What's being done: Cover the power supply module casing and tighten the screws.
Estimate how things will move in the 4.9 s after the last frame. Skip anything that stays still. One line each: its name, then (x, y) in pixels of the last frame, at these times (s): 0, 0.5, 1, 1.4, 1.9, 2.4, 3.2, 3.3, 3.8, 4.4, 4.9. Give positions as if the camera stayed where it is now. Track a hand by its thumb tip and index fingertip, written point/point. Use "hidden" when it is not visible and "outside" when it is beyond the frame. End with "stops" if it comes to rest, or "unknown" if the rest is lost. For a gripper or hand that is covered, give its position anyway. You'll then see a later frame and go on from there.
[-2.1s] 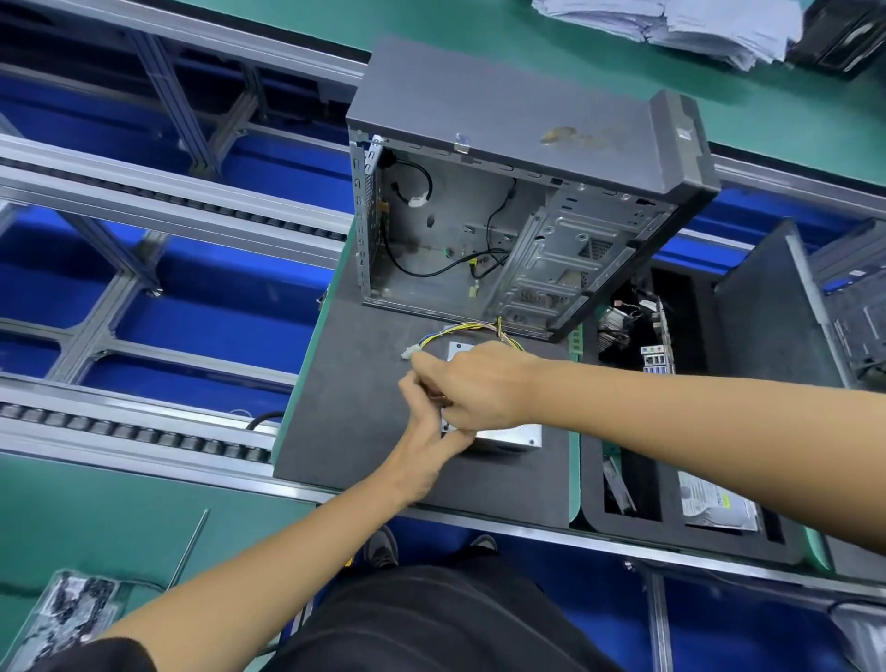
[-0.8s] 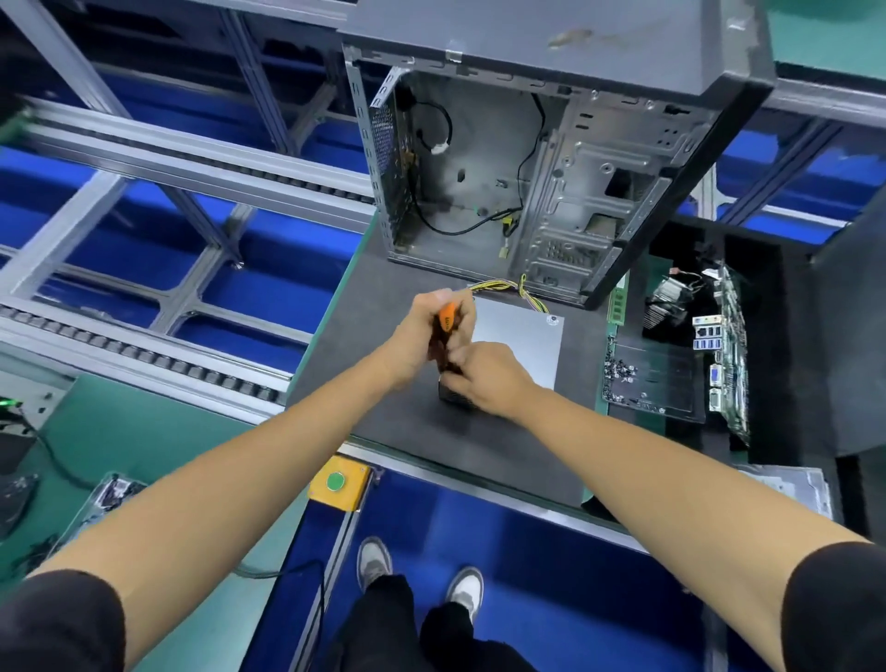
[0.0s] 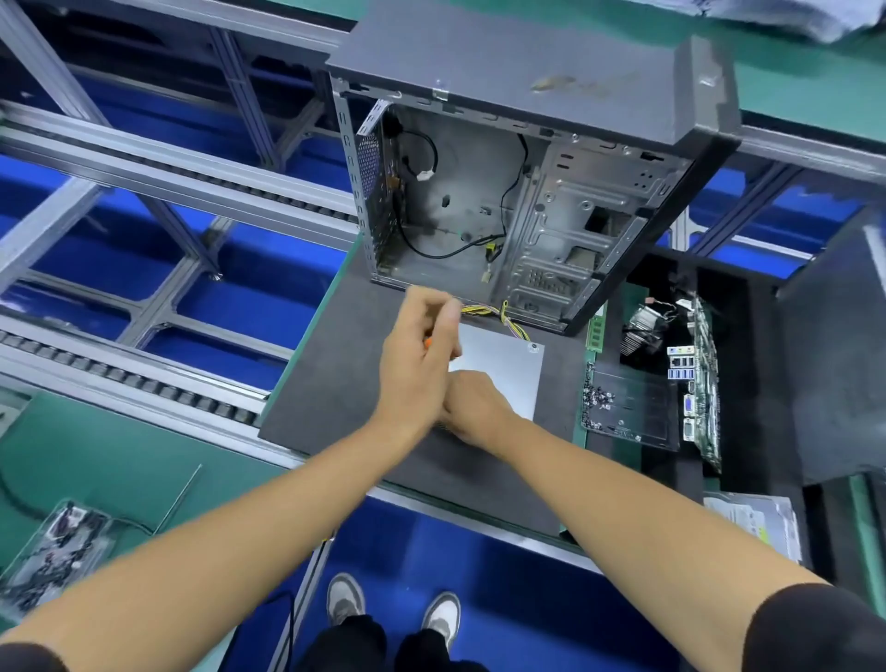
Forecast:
orange and black screwdriver: (428, 345) (430, 351) (441, 361) (451, 368) (447, 365) (443, 362) (438, 360) (439, 359) (448, 355) (479, 392) (467, 379)
left hand: (455, 311)/(455, 318) (460, 310)/(440, 332) (445, 305)/(448, 344) (479, 334)/(457, 364) (454, 314)/(461, 350) (481, 326)/(454, 360) (471, 324)/(450, 357) (456, 303)/(454, 339) (483, 327)/(455, 361) (501, 370)/(478, 404) (433, 442)/(422, 394)
right hand: (435, 402)/(447, 413) (425, 402)/(439, 407) (426, 404)/(434, 411) (420, 402)/(429, 400) (428, 402)/(442, 408) (425, 397)/(439, 408) (427, 396)/(441, 408) (429, 395)/(445, 411) (427, 397)/(437, 407) (436, 406)/(429, 410) (433, 403)/(434, 399)

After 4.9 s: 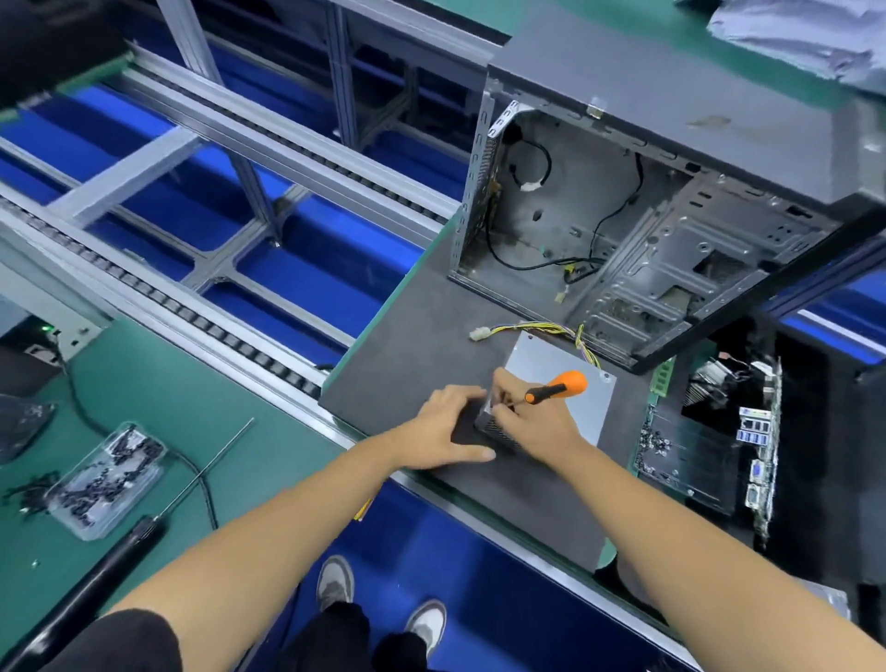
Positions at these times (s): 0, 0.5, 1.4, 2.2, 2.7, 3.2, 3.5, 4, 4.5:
orange and black screwdriver: (540, 394) (539, 373) (512, 373) (500, 386) (498, 392) (498, 392) (498, 392) (505, 389) (512, 383)
left hand: (490, 448)/(484, 398) (478, 424)/(485, 388) (498, 411)/(491, 404) (496, 417)/(492, 405) (499, 415)/(497, 401) (495, 411)/(497, 401) (507, 404)/(512, 401) (491, 415)/(501, 389) (493, 413)/(501, 392)
right hand: (501, 409)/(503, 406) (503, 401)/(501, 411) (516, 356)/(525, 350) (504, 365)/(502, 363) (499, 390)/(483, 390) (489, 373)/(493, 362) (503, 372)/(492, 376) (553, 376)/(521, 390) (520, 380)/(491, 364)

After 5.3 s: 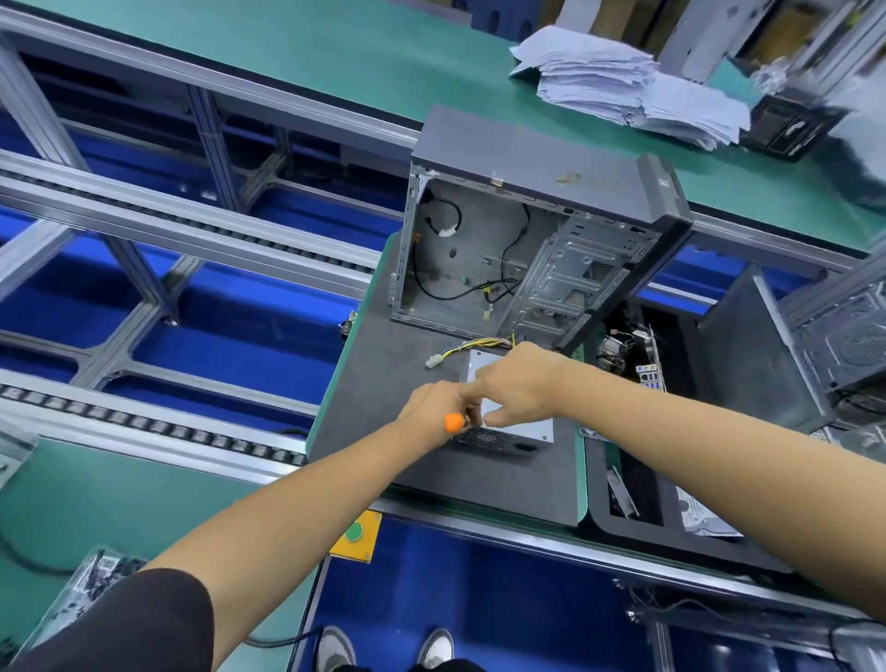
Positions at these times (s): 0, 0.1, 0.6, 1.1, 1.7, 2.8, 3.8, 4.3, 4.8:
orange and black screwdriver: (458, 423) (461, 434) (493, 372) (639, 367) (656, 373) (650, 370) (622, 328) (538, 337) (512, 368)
left hand: (462, 423)/(468, 428) (461, 422)/(461, 434) (463, 417)/(473, 406) (556, 394)/(555, 393) (599, 399)/(601, 393) (597, 405)/(588, 395) (560, 373)/(561, 377) (487, 388)/(489, 386) (479, 420)/(472, 412)
right hand: (484, 415)/(481, 396) (483, 437)/(468, 403) (489, 379)/(498, 375) (633, 368)/(638, 374) (651, 373)/(663, 371) (645, 371)/(653, 371) (620, 323)/(625, 322) (541, 329)/(545, 324) (515, 356)/(517, 353)

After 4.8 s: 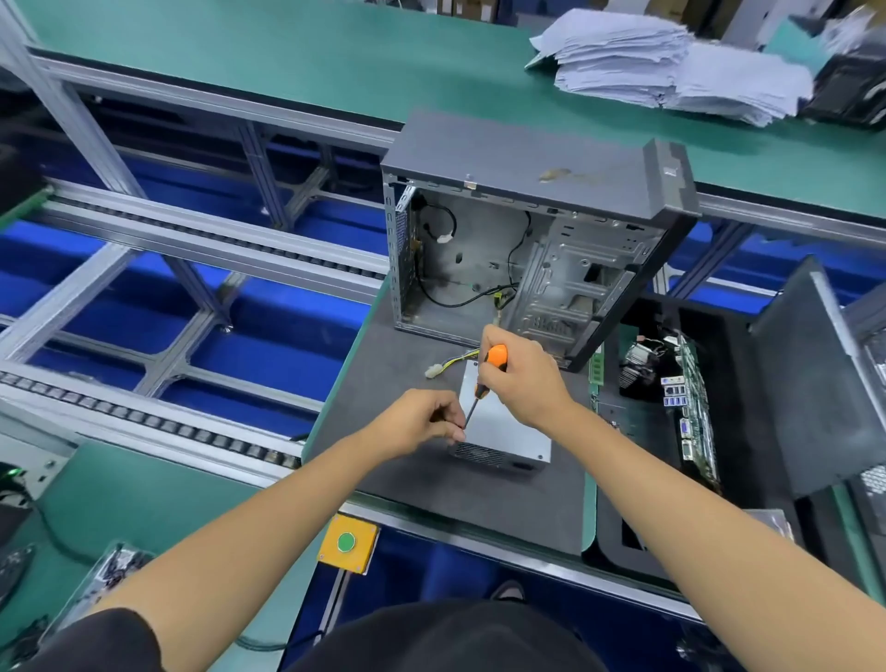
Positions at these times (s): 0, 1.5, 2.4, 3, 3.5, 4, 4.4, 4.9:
orange and black screwdriver: (485, 384) (470, 397) (467, 401) (463, 401) (456, 396) (460, 402) (461, 399) (458, 405)
right hand: (488, 371)/(491, 368) (469, 400)/(473, 389) (461, 406)/(467, 394) (458, 402)/(463, 394) (452, 396)/(451, 386) (467, 393)/(464, 385) (472, 386)/(463, 385) (458, 400)/(451, 394)

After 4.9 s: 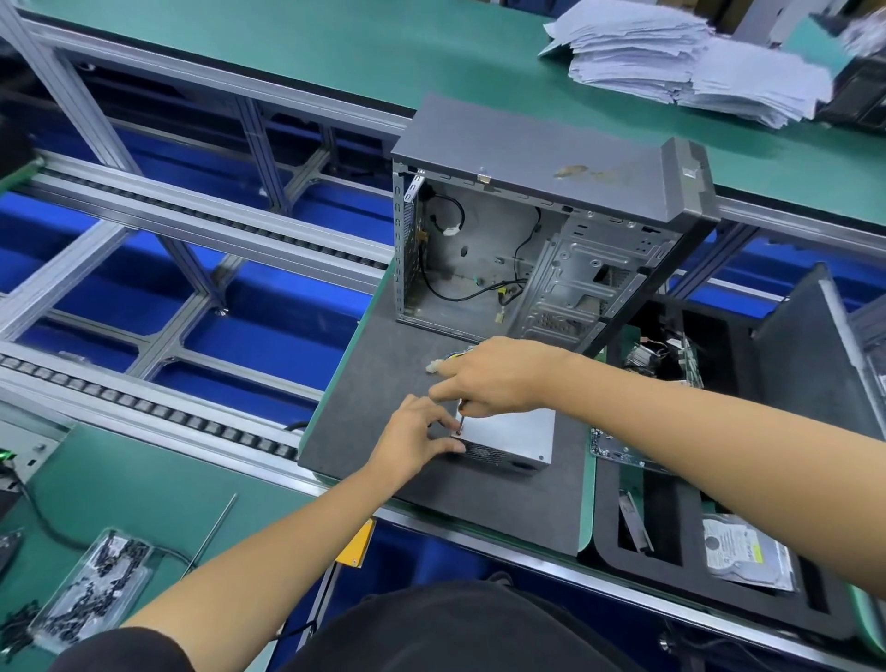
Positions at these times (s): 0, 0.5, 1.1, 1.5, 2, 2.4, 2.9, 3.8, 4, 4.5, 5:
left hand: (465, 448)/(458, 433) (463, 437)/(457, 425) (464, 437)/(456, 429) (467, 432)/(455, 425) (475, 423)/(466, 422) (487, 424)/(474, 408) (481, 420)/(477, 412) (483, 429)/(464, 411) (472, 422)/(462, 419) (473, 424)/(476, 418) (474, 419)/(477, 413)

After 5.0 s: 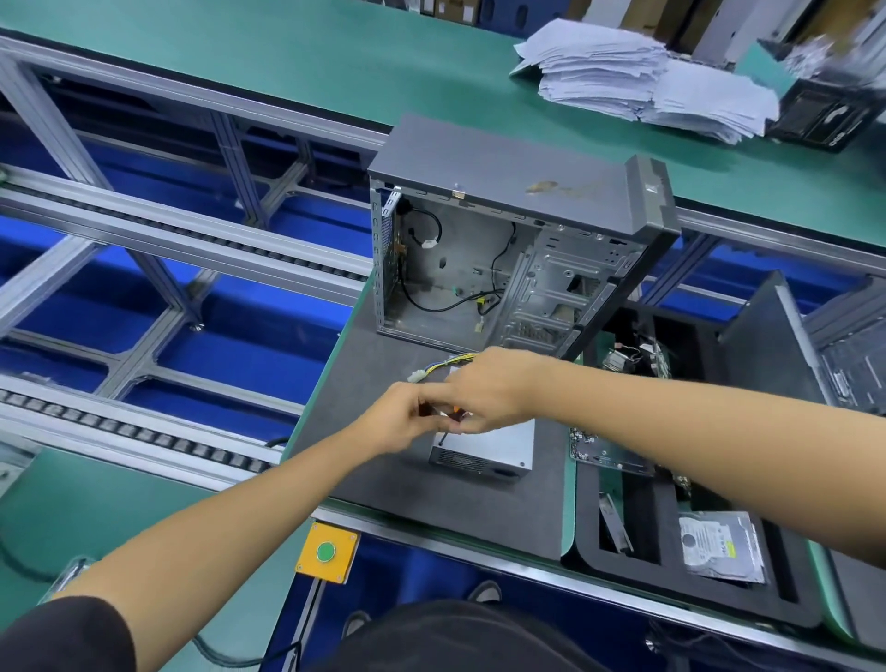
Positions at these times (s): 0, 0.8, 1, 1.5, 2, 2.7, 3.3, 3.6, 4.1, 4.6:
orange and black screwdriver: (454, 416) (422, 413) (424, 411) (429, 412) (432, 413) (437, 416) (415, 417) (404, 417) (388, 418) (329, 495)
left hand: (456, 428)/(458, 423) (449, 436)/(436, 421) (443, 426)/(437, 419) (448, 429)/(443, 422) (452, 430)/(447, 431) (451, 424)/(446, 429) (445, 421)/(449, 434) (448, 412)/(449, 396) (395, 397)/(406, 395) (342, 525)/(328, 506)
right hand: (450, 415)/(441, 397) (431, 406)/(425, 392) (430, 413)/(427, 392) (436, 412)/(428, 391) (437, 413)/(427, 387) (444, 412)/(437, 399) (438, 407)/(434, 393) (444, 388)/(437, 380) (408, 464)/(411, 429) (452, 495)/(455, 438)

